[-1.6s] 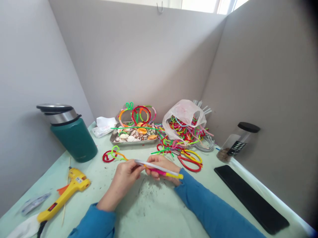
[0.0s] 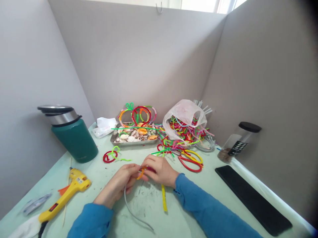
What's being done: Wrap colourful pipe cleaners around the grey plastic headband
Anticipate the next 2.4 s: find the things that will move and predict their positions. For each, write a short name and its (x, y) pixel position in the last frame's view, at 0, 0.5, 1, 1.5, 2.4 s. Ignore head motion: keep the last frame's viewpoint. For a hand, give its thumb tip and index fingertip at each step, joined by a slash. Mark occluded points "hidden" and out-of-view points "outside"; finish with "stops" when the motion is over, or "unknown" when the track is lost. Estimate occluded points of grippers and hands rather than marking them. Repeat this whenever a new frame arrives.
grey headband with pink and yellow wrapping: (143, 169) (144, 167) (148, 160) (147, 159) (154, 166)
orange pipe cleaner: (141, 175) (142, 167) (145, 158) (144, 158) (146, 162)
left hand: (143, 164)/(142, 172) (144, 162)/(144, 170) (143, 159)/(139, 155) (142, 162)/(143, 158) (142, 165)/(144, 163)
right hand: (145, 171)/(142, 169) (147, 167)/(146, 169) (150, 159)/(152, 164) (151, 157)/(150, 160) (172, 111)/(172, 111)

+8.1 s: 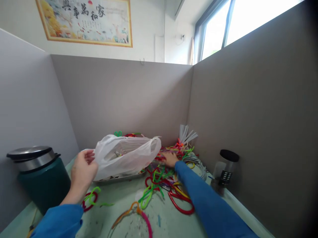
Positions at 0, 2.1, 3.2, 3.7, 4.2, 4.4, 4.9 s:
white plastic bag: (127, 157) (114, 177) (118, 186) (120, 182) (107, 171) (100, 173) (97, 230)
left hand: (95, 159)/(93, 150) (84, 174)/(96, 171) (75, 197)/(89, 194) (78, 189)/(90, 187) (56, 163)/(70, 156) (41, 163)/(56, 155) (95, 167)/(101, 150)

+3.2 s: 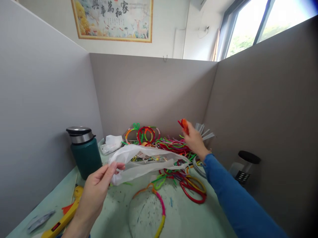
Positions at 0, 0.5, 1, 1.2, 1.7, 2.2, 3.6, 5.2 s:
white plastic bag: (144, 164) (146, 161) (137, 150) (135, 150) (137, 185) (130, 199) outside hidden
left hand: (117, 164)/(123, 165) (118, 159)/(124, 161) (111, 135)/(116, 133) (103, 134)/(108, 131) (137, 143)/(137, 133) (135, 146)/(135, 167) (16, 237)/(42, 222) unknown
right hand: (183, 134)/(182, 124) (182, 147)/(179, 142) (172, 133)/(168, 133) (172, 124)/(170, 120) (150, 132)/(147, 129) (137, 149)/(136, 152) (44, 209)/(57, 210) outside

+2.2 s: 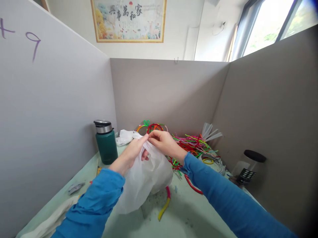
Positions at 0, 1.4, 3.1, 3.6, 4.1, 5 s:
grey headband with pink and yellow wrapping: (168, 193) (168, 193) (168, 193) (168, 193) (159, 178) (153, 180)
white plastic bag: (144, 173) (89, 219) hidden hidden hidden hidden
left hand: (149, 136)/(148, 151) (91, 171)/(100, 168) unknown
right hand: (150, 139)/(148, 141) (99, 163)/(106, 164) outside outside (164, 182)/(167, 183) (156, 182)/(155, 184)

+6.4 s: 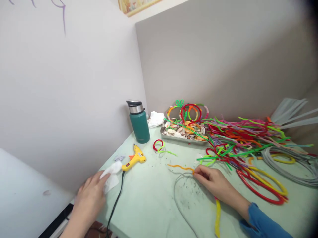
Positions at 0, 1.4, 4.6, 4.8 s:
grey headband with pink and yellow wrapping: (194, 175) (186, 178) (193, 173) (194, 173)
orange pipe cleaner: (181, 168) (173, 170) (180, 166) (191, 167)
white paper napkin: (110, 177) (123, 215) (129, 159) (129, 159)
left hand: (98, 187)/(109, 175) (113, 195)/(122, 188) (222, 212)/(225, 223) (192, 171)/(190, 175)
right hand: (196, 174)/(197, 179) (142, 203)/(134, 205) (197, 174)/(198, 174) (200, 173)/(200, 173)

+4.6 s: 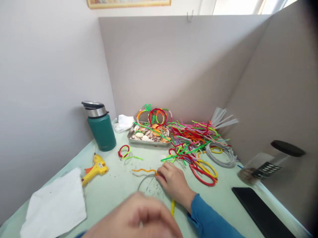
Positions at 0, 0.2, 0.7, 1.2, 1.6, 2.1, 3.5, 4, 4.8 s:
grey headband with pink and yellow wrapping: (156, 175) (156, 175) (159, 170) (157, 170) (159, 168) (160, 168) (160, 169) stops
orange pipe cleaner: (145, 171) (154, 169) (150, 159) (152, 163) (154, 153) (148, 162) (158, 167) (159, 186) (160, 184)
left hand: (167, 211)/(170, 220) (153, 174)/(152, 178) (158, 166)/(155, 174) (158, 163)/(153, 173) (158, 166)/(157, 167) (157, 169)/(155, 166) (156, 167)/(161, 165) (158, 169)/(158, 172) (157, 168)/(154, 176)
right hand: (159, 176)/(160, 175) (161, 174)/(161, 174) (161, 170)/(160, 171) (159, 171)/(160, 175) (161, 169)/(163, 173) (161, 168)/(164, 173) (161, 169)/(163, 174) stops

